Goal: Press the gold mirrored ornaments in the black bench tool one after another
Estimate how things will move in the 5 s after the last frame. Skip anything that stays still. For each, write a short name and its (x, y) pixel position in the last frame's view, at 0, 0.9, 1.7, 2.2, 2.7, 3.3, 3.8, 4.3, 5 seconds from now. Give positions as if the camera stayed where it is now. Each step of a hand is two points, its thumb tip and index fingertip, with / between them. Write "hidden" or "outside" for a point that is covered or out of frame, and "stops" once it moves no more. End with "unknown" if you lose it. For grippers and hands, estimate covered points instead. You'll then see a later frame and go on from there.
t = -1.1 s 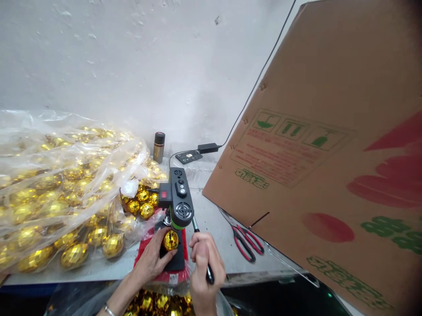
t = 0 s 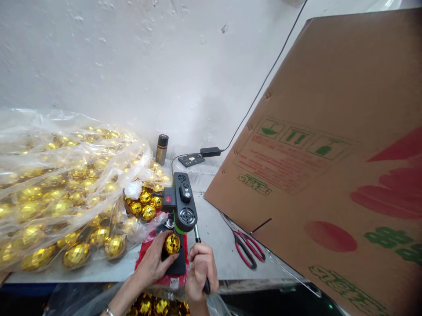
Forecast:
black press lever handle: (202, 266) (194, 265) (207, 260) (206, 260) (212, 253) (211, 257) (211, 260) (204, 267) (204, 267)
gold mirrored ball ornament: (148, 212) (148, 212) (148, 212) (151, 212) (151, 218) (167, 239) (173, 243) stops
left hand: (173, 253)/(173, 233) (175, 251)/(173, 232) (152, 238)/(155, 226) (160, 216)/(154, 215) (153, 210)/(156, 208) (169, 246)/(166, 228) (176, 249)/(172, 233) stops
right hand: (202, 259)/(189, 268) (196, 261)/(183, 267) (205, 243)/(191, 252) (204, 246)/(190, 254) (209, 231)/(197, 251) (207, 239)/(195, 253) (206, 241)/(194, 260) (201, 261)/(188, 270) (203, 260)/(190, 272)

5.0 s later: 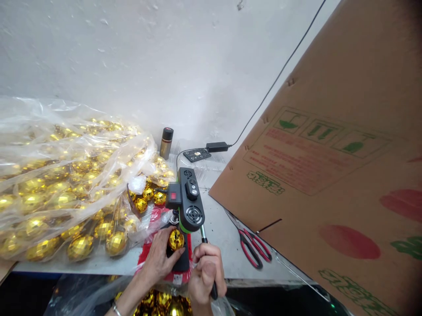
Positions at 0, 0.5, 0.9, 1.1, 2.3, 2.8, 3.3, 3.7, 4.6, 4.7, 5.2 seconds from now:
black press lever handle: (209, 268) (209, 267) (205, 263) (218, 260) (221, 260) (218, 263) (219, 266) (213, 267) (208, 268) (208, 267) (203, 266)
gold mirrored ball ornament: hidden hidden hidden hidden (160, 235) (169, 238) (172, 239) stops
left hand: (179, 247)/(176, 230) (179, 246)/(176, 229) (179, 245)/(176, 228) (179, 247)/(176, 230) (161, 232)/(160, 221) (173, 243)/(172, 229) unknown
right hand: (209, 261)/(194, 272) (208, 260)/(194, 269) (206, 262)/(192, 271) (215, 244)/(201, 258) (217, 236)/(203, 257) (215, 242)/(200, 257) (214, 245)/(201, 265) (209, 255)/(197, 270) (209, 261)/(194, 272) (209, 261)/(195, 272) (202, 261)/(189, 270)

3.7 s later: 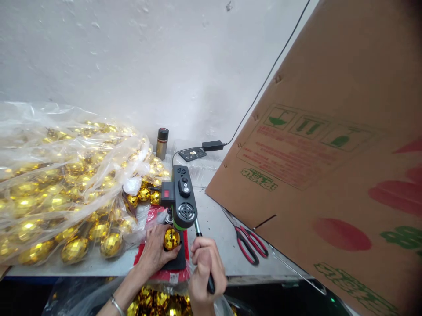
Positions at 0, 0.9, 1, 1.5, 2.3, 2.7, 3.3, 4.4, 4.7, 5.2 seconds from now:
black press lever handle: (205, 263) (202, 264) (201, 264) (197, 263) (205, 260) (210, 258) (210, 256) (208, 260) (203, 263) (203, 263)
gold mirrored ball ornament: hidden hidden hidden hidden hidden (148, 213) (167, 235) (172, 238) stops
left hand: (174, 243)/(171, 231) (173, 245)/(173, 232) (173, 245)/(173, 231) (175, 244)/(173, 231) (160, 196)/(161, 196) (151, 210)/(146, 203) (170, 241)/(165, 224) (174, 246)/(172, 228) stops
right hand: (202, 252)/(190, 266) (202, 258)/(188, 269) (202, 258)/(188, 269) (196, 258)/(183, 268) (204, 246)/(192, 266) (207, 237)/(194, 261) (207, 237)/(195, 260) (203, 247)/(193, 266) (201, 256)/(189, 268) (202, 255)/(189, 265)

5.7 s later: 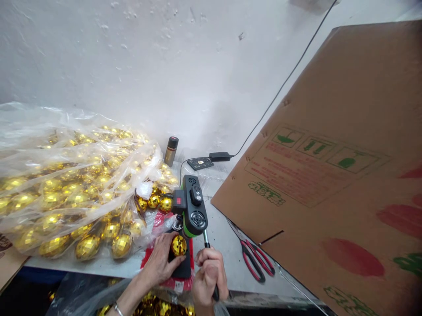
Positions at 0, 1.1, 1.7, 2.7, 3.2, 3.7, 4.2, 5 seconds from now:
black press lever handle: (212, 271) (224, 253) (216, 266) (220, 263) (218, 266) (212, 272) stops
left hand: (180, 255)/(179, 236) (177, 261)/(176, 239) (171, 202)/(170, 200) (175, 245)/(170, 230) (176, 255)/(175, 233) stops
right hand: (210, 265)/(197, 274) (221, 235)/(208, 251) (214, 249)/(201, 259) (216, 243)/(204, 256) (214, 249)/(202, 261) (210, 262)/(196, 272) (210, 264)/(197, 275) (208, 263)/(194, 273)

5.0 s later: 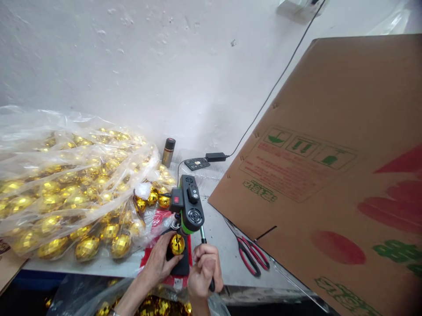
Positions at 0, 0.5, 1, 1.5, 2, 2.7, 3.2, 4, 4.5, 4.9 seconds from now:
black press lever handle: (208, 265) (218, 255) (214, 263) (219, 256) (220, 255) (210, 266) (208, 267) (202, 267) (214, 261) (214, 264)
gold mirrored ball ornament: (164, 201) (164, 201) (161, 209) (158, 218) (173, 244) (177, 244) (178, 244) (177, 245) (164, 288) hidden
gold mirrored ball ornament: hidden hidden hidden hidden hidden hidden hidden (152, 199) (152, 199) (154, 216)
right hand: (207, 259)/(193, 269) (214, 243)/(201, 254) (211, 249)/(200, 266) (214, 238)/(205, 260) (215, 236)/(205, 255) (209, 258)/(197, 271) (210, 260)/(195, 270) (204, 259)/(191, 270) (211, 247)/(199, 260) (210, 249)/(200, 267)

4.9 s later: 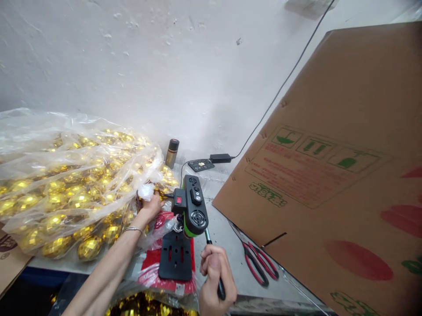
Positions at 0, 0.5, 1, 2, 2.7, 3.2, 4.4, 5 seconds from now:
black press lever handle: (216, 271) (225, 259) (223, 264) (212, 276) (204, 273) (223, 263) (218, 267) (217, 268)
gold mirrored ball ornament: (156, 217) (158, 241) (176, 247) (179, 249) (178, 248) (178, 249) hidden hidden
gold mirrored ball ornament: (147, 209) (147, 209) (147, 209) (147, 209) (147, 209) (147, 209) (157, 244) (171, 242)
right hand: (213, 255)/(201, 274) (220, 240)/(208, 262) (218, 244)/(208, 266) (210, 267)/(196, 277) (205, 270)/(192, 277) (216, 249)/(203, 263) (214, 250)/(203, 268) (213, 251)/(203, 272)

